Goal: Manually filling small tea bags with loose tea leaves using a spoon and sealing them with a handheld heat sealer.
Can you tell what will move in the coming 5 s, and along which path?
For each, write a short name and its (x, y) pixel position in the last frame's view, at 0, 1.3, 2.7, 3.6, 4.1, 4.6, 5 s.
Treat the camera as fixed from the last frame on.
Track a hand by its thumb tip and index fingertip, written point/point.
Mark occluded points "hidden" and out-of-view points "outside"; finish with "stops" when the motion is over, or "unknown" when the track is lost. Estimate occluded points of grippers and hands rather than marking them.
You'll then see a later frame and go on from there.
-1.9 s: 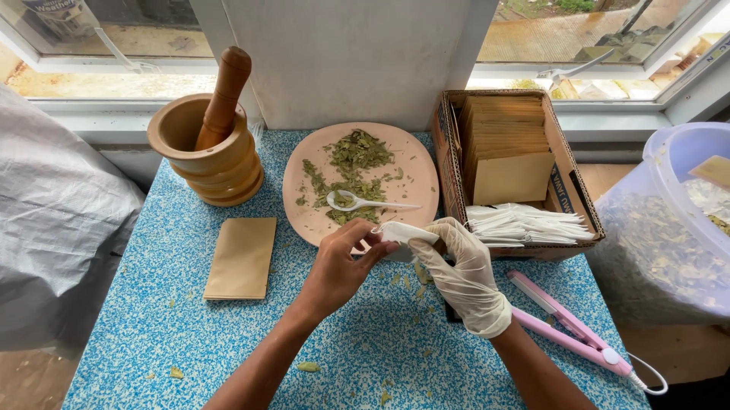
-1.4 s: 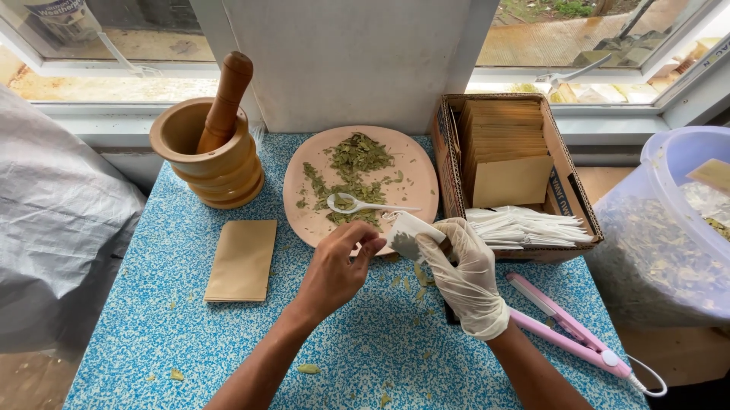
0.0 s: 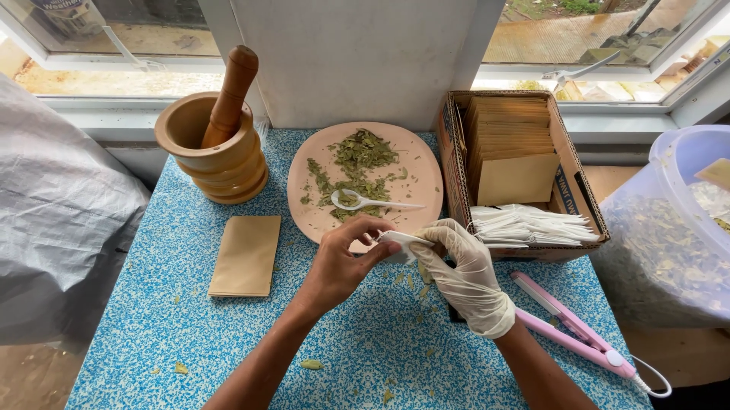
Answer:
small white filled tea bag: (401, 245) (416, 258) (421, 264) (414, 260) stops
left hand: (396, 249)/(394, 233) (401, 256)/(405, 249) (398, 256)/(411, 254) (409, 258)/(407, 247) (409, 261)/(403, 256) (410, 261)/(403, 237) (409, 258)/(409, 252)
right hand: (408, 243)/(412, 244) (395, 255)/(401, 240) (430, 246)/(419, 233) (415, 250)/(418, 240) (417, 248)/(425, 233) (411, 244)/(418, 231) (408, 246)/(417, 232)

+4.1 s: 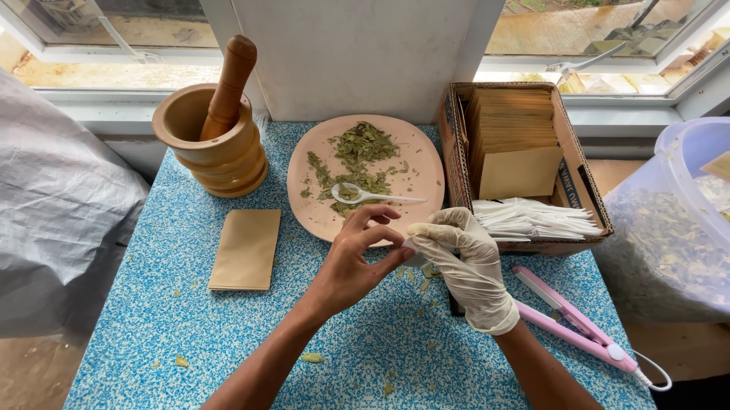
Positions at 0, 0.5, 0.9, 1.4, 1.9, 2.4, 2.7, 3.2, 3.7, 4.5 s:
small white filled tea bag: (416, 253) (418, 251) (417, 254) (419, 251) (419, 240) (421, 234) (418, 230) (409, 220) (403, 225) (412, 240)
pink handheld heat sealer: (577, 323) (577, 323) (577, 323) (577, 323) (577, 323) (577, 323) (573, 317) (503, 236) (426, 233) (440, 241)
left hand: (411, 255)/(405, 250) (412, 255)/(405, 231) (410, 252)/(410, 245) (408, 247)/(411, 243) (400, 240)/(403, 239) (402, 243)/(402, 227) (400, 240)/(399, 225) (391, 229)/(390, 214) (386, 228)/(389, 216) (391, 235)/(394, 226)
right hand: (419, 241)/(427, 226) (412, 238)/(419, 224) (409, 239)/(419, 226) (416, 237)/(425, 223) (425, 236)/(444, 193) (529, 325)/(557, 279) (535, 331)/(554, 284) (495, 241)/(500, 192) (435, 248)/(455, 196) (432, 254)/(444, 220)

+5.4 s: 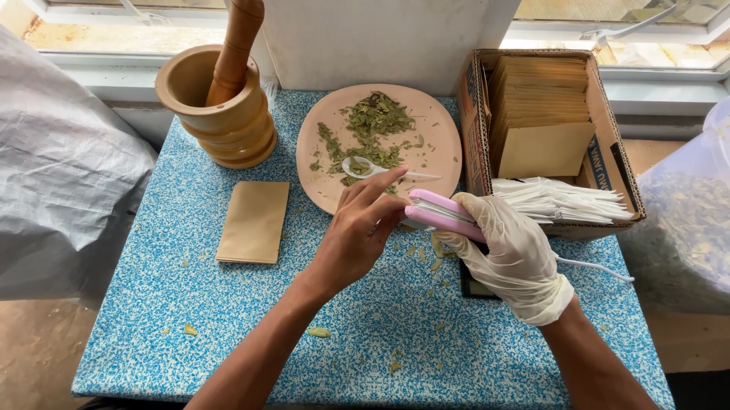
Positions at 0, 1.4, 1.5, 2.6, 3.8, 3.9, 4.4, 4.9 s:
pink handheld heat sealer: (467, 223) (465, 223) (466, 223) (482, 219) (475, 224) (474, 223) (479, 216) (486, 216)

